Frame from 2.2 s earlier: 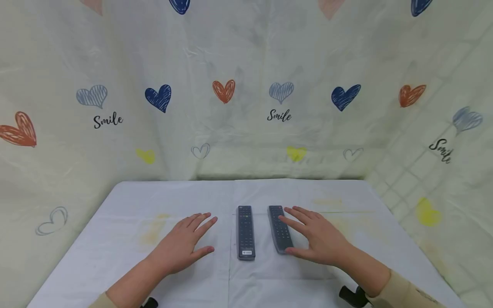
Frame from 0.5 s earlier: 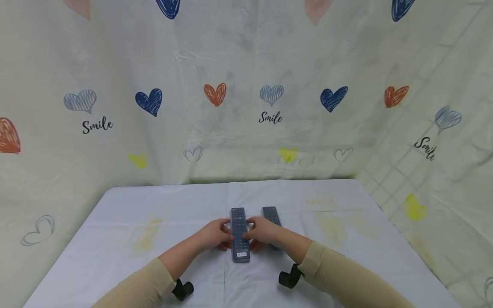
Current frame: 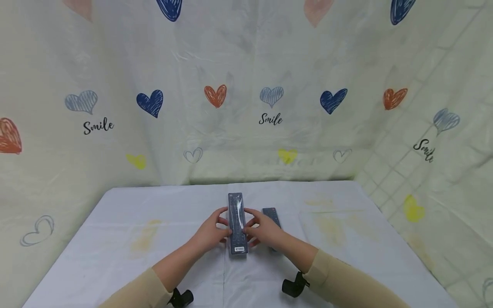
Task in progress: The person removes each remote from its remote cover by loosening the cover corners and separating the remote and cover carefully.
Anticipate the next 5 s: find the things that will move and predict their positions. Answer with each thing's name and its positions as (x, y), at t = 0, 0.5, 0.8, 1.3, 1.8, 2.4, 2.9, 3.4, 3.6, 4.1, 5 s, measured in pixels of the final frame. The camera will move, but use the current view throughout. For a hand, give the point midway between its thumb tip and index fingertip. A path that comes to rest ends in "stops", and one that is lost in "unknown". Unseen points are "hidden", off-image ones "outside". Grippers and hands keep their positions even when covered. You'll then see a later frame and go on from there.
black remote with white label: (237, 224) (239, 216) (240, 215) (244, 216) (245, 215) (244, 218) (243, 230) (242, 227) stops
translucent silicone remote cover: (237, 224) (239, 216) (240, 215) (244, 216) (245, 215) (244, 218) (243, 230) stops
left hand: (236, 220) (237, 213) (238, 211) (242, 211) (237, 215) (241, 220) (242, 220) (238, 212) (240, 213) (244, 212) (245, 198)
right hand: (250, 220) (252, 213) (253, 211) (254, 207) (256, 210) (255, 218) (255, 229) (256, 211) stops

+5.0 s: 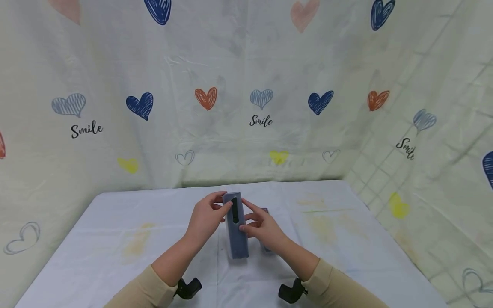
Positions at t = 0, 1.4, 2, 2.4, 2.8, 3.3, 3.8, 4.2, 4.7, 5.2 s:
translucent silicone remote cover: (236, 227) (236, 230) (236, 231) (236, 232) (236, 235) (235, 234) (236, 234) (237, 234) (236, 237) (235, 240)
left hand: (237, 198) (236, 207) (234, 205) (234, 204) (237, 208) (240, 209) (241, 208) (242, 207) (240, 209) (239, 219)
right hand: (247, 213) (245, 205) (247, 205) (249, 207) (248, 208) (248, 208) (249, 204) (249, 204) (247, 209) (247, 217)

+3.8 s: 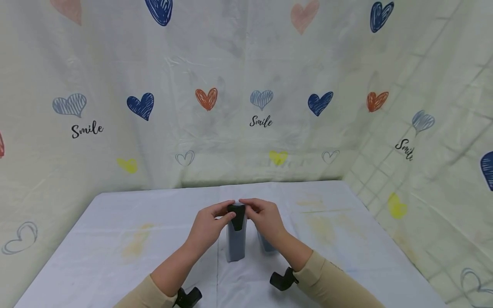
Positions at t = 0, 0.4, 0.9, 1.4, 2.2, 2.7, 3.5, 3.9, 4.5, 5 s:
translucent silicone remote cover: (236, 234) (237, 234) (236, 236) (236, 240) (236, 245) (237, 245) (235, 239) (236, 238) (235, 237) (232, 236)
left hand: (242, 208) (242, 207) (240, 209) (239, 219) (240, 230) (241, 233) (237, 215) (237, 211) stops
right hand: (249, 204) (250, 204) (247, 209) (248, 217) (248, 228) (248, 232) (247, 223) (245, 221) (248, 216) (246, 209)

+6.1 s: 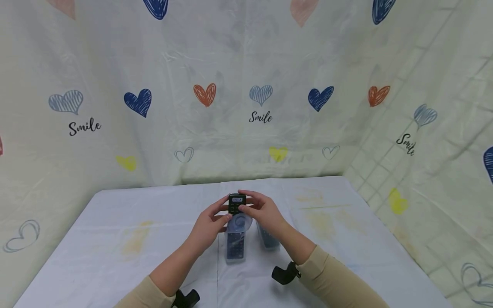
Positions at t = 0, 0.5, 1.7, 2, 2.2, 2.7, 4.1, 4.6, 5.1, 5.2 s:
black remote with white label: (236, 226) (241, 216) (247, 211) (248, 209) (248, 208) (249, 209) (247, 212) (246, 213) (251, 204) (251, 204)
translucent silicone remote cover: (236, 237) (241, 227) (245, 222) (244, 224) (242, 224) (242, 226) (241, 232) (240, 234) (244, 225) (243, 225)
left hand: (237, 205) (239, 216) (242, 228) (241, 230) (238, 229) (240, 231) (250, 219) (245, 215) (238, 231) (238, 229)
right hand: (246, 199) (253, 189) (261, 184) (264, 182) (264, 182) (266, 182) (259, 185) (258, 185) (265, 177) (266, 176)

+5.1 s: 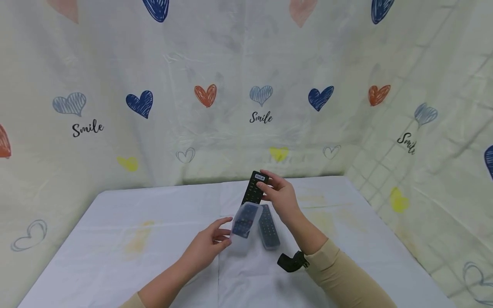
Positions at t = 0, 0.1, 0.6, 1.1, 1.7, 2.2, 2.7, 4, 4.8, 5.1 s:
black remote with white label: (251, 204) (251, 204) (251, 203) (251, 203) (254, 199) (258, 193) (256, 202) (247, 219) stops
translucent silicone remote cover: (244, 224) (243, 224) (240, 223) (239, 225) (231, 229) (224, 239) (204, 233) (170, 242) stops
left hand: (239, 230) (239, 229) (237, 226) (239, 223) (233, 229) (227, 234) (209, 231) (170, 242) (168, 239) (189, 226)
right hand: (265, 177) (266, 176) (270, 175) (271, 175) (276, 173) (280, 169) (275, 175) (258, 190) stops

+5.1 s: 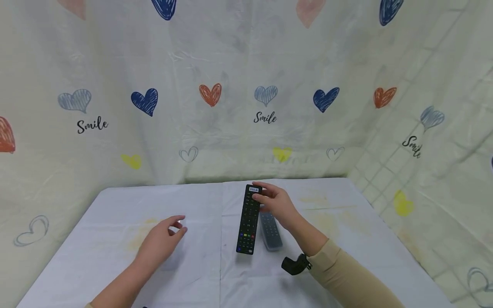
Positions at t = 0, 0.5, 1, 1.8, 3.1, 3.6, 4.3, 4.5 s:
black remote with white label: (250, 220) (247, 217) (247, 218) (240, 221) (237, 222) (230, 224) (223, 236) (223, 236)
left hand: (192, 225) (245, 237) (241, 234) (221, 207) (233, 207) (229, 209) (223, 223) (223, 224)
right hand: (259, 190) (258, 187) (261, 190) (262, 219) (249, 208) (242, 211) (235, 224) (235, 226)

